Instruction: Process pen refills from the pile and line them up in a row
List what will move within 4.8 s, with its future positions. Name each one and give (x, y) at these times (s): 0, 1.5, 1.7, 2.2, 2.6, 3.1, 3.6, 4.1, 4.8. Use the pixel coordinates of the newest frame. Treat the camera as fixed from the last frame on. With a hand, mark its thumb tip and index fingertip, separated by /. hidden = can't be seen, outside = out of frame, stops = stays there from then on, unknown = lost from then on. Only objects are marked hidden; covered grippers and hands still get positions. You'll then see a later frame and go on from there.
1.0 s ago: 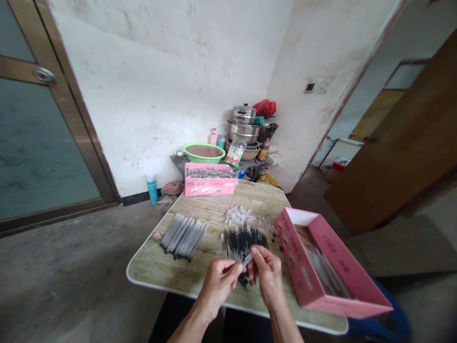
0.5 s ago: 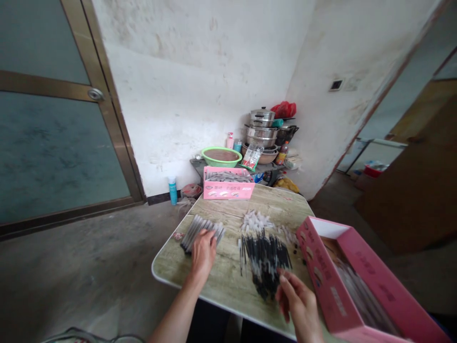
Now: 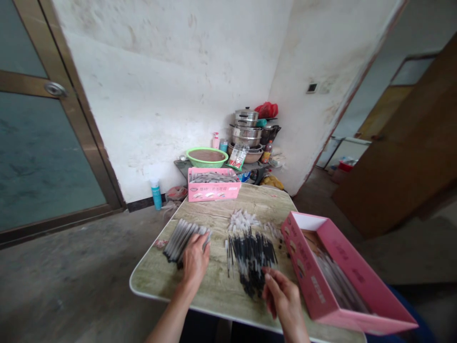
black pen refill: hidden (272, 254) (273, 259) (271, 272) (294, 263) (317, 260) (337, 257) (240, 276) (234, 286)
translucent pen barrel: hidden hidden hidden hidden hidden (326, 264) (314, 244) (225, 258) (219, 255)
left hand: (208, 244)/(211, 236) (225, 253)/(231, 248) (224, 252)/(230, 248) (225, 253)/(229, 249) (225, 255)/(230, 251) (225, 255)/(230, 250) (231, 258)/(234, 252) (226, 256)/(230, 259) (215, 246)/(218, 248)
right hand: (267, 273)/(262, 271) (272, 251)/(272, 258) (273, 249)/(271, 256) (271, 271)/(271, 276) (293, 274)/(293, 279) (340, 283)/(332, 277) (323, 266)/(322, 270) (239, 287)/(235, 281) (240, 310)/(242, 326)

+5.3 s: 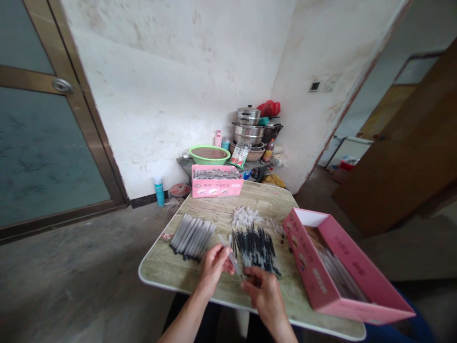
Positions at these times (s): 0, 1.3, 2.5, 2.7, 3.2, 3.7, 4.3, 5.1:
small black end plug: hidden hidden (252, 278) (247, 271) (246, 269) (247, 269) (247, 268) hidden
right hand: (243, 282)/(242, 276) (245, 237)/(241, 238) (258, 277)/(259, 275) (252, 273)/(251, 270) (246, 270)/(247, 270) (246, 269)/(247, 269) (248, 267)/(245, 271) (247, 265)/(245, 279)

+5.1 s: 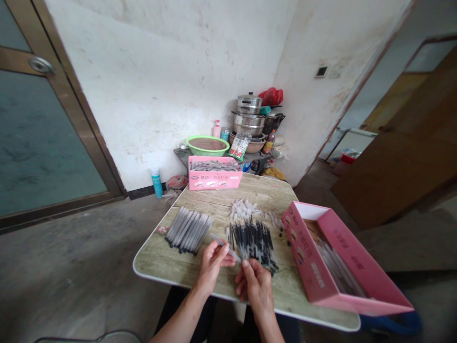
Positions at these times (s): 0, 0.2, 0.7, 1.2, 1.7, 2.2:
translucent pen barrel: (228, 250) (229, 251) (229, 251) (229, 251) (261, 245) (265, 247)
left hand: (229, 246)/(228, 246) (228, 246)/(228, 245) (229, 247)/(229, 246) (230, 250)/(232, 249) (239, 217)/(241, 208) (242, 216)/(244, 211)
right hand: (244, 261)/(242, 274) (243, 261)/(242, 274) (245, 262)/(241, 277) (242, 263)/(236, 278) (271, 265)/(264, 271) (276, 267)/(268, 277)

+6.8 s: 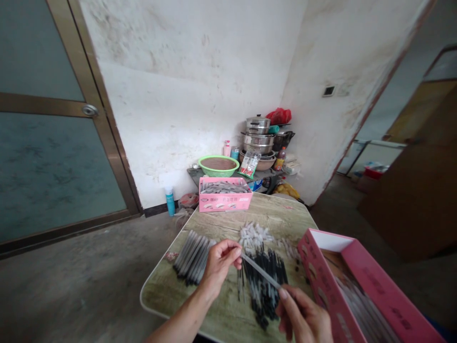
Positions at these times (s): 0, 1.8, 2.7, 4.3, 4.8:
translucent pen barrel: (261, 272) (244, 273) (224, 274) stops
small white pen tip: (242, 254) (236, 250) (231, 253) stops
left hand: (241, 249)/(241, 250) (244, 265)/(236, 249) (124, 258)/(129, 251) unknown
right hand: (281, 292)/(276, 298) (254, 300)/(244, 303) (242, 311)/(237, 310) stops

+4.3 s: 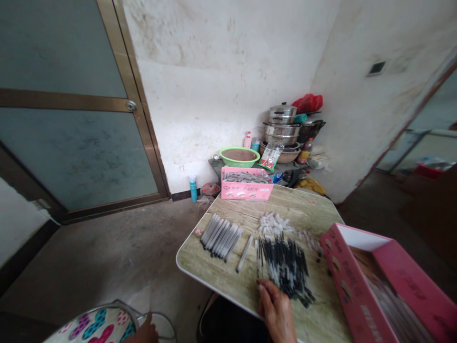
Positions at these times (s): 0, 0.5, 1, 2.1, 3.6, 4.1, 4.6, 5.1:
black pen refill: hidden hidden hidden (273, 254) (272, 262) (273, 262) (275, 259) (279, 265)
translucent pen barrel: hidden hidden hidden hidden hidden (383, 294) (392, 259) (307, 240)
right hand: (261, 284)/(256, 283) (263, 285)/(256, 284) (263, 284)/(256, 285) (316, 288)/(310, 287) (418, 293)/(415, 292) (389, 289)/(392, 286) (403, 246)/(406, 249) (323, 232)/(323, 235)

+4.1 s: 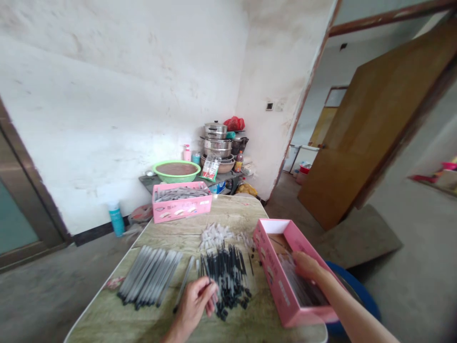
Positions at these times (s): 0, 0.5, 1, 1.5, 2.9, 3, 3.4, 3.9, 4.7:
translucent pen barrel: (289, 263) (283, 237) (233, 244) (235, 247) (206, 279) (206, 278) (205, 278) (208, 279) (205, 276)
small black end plug: hidden hidden hidden hidden (244, 302) (243, 303) (245, 296) (247, 286) (224, 288)
left hand: (217, 284)/(216, 297) (213, 282)/(218, 288) (214, 287)/(221, 290) (216, 289)/(224, 293) (204, 271)/(204, 271) (204, 274)/(205, 273) (204, 271)/(204, 272) (206, 271)/(207, 269) (203, 271)/(204, 267)
right hand: (291, 258)/(292, 255) (286, 226)/(289, 228) (242, 233)/(244, 235) (244, 234)/(246, 236) (250, 304)/(246, 308) (249, 307)/(242, 302) (245, 296)/(241, 302) (251, 283)/(246, 281) (229, 290)/(230, 287)

